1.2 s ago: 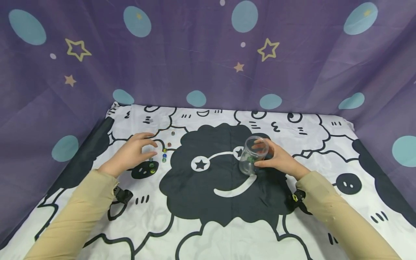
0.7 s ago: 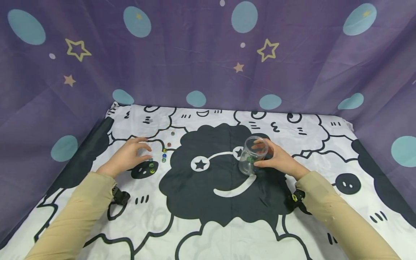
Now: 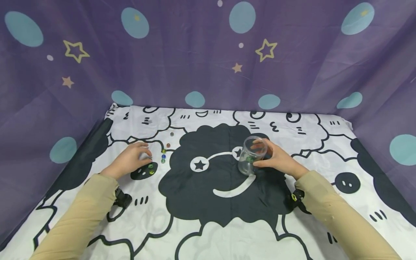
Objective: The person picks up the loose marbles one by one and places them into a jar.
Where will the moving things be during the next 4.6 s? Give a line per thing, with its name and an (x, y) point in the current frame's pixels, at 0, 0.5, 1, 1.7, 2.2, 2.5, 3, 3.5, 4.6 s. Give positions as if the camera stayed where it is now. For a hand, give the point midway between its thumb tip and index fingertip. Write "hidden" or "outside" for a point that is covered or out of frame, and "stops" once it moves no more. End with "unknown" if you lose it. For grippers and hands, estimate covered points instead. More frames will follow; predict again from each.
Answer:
dark green glass marble: (150, 159) (149, 159) (149, 159) (149, 159) (148, 157) (150, 155) (153, 152) (158, 153) (188, 151)
left hand: (146, 160) (145, 162) (145, 162) (144, 162) (144, 159) (145, 157) (149, 155) (153, 155) (185, 154)

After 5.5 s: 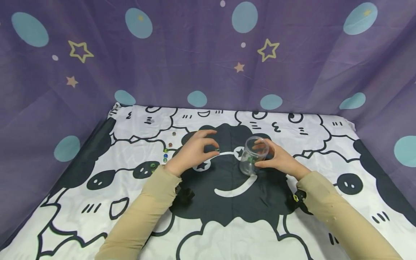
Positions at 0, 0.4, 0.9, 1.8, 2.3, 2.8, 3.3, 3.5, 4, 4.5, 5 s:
dark green glass marble: (218, 149) (230, 148) (245, 146) (251, 143) hidden hidden hidden hidden hidden hidden hidden

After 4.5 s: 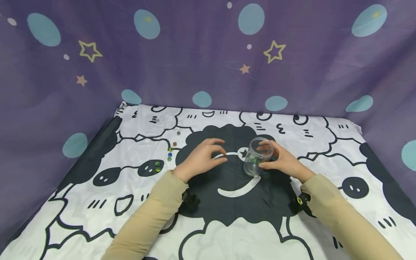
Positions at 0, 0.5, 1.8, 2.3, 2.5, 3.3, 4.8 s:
left hand: (221, 158) (211, 159) (172, 153) (168, 156) (168, 157) (166, 159) (164, 163)

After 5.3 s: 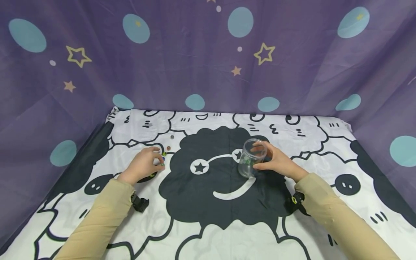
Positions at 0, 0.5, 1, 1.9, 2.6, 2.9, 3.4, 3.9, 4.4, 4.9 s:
pale teal glass marble: (162, 163) (162, 163) (164, 162) (168, 162) (177, 161) (181, 160) (189, 159) (200, 156) (213, 153) (225, 150)
left hand: (159, 168) (159, 167) (159, 165) (164, 164) (172, 163) (177, 163) (186, 162) (196, 160) (209, 156) (222, 153)

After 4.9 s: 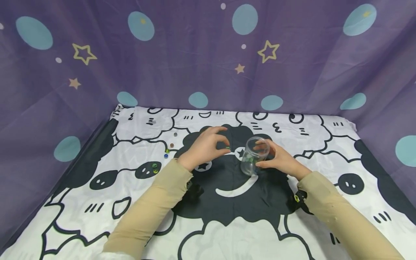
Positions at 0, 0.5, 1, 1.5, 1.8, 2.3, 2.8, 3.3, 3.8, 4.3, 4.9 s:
pale teal glass marble: (228, 147) (239, 144) (249, 142) (252, 141) hidden hidden hidden hidden hidden hidden hidden
left hand: (225, 151) (235, 147) (245, 144) (248, 144) (246, 144) (241, 147) (233, 153) (228, 157) (220, 159) (209, 157) (195, 151)

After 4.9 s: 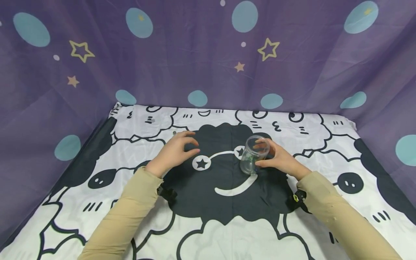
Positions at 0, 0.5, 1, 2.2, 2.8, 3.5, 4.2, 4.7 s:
left hand: (194, 150) (180, 147) (167, 150) (159, 155) stops

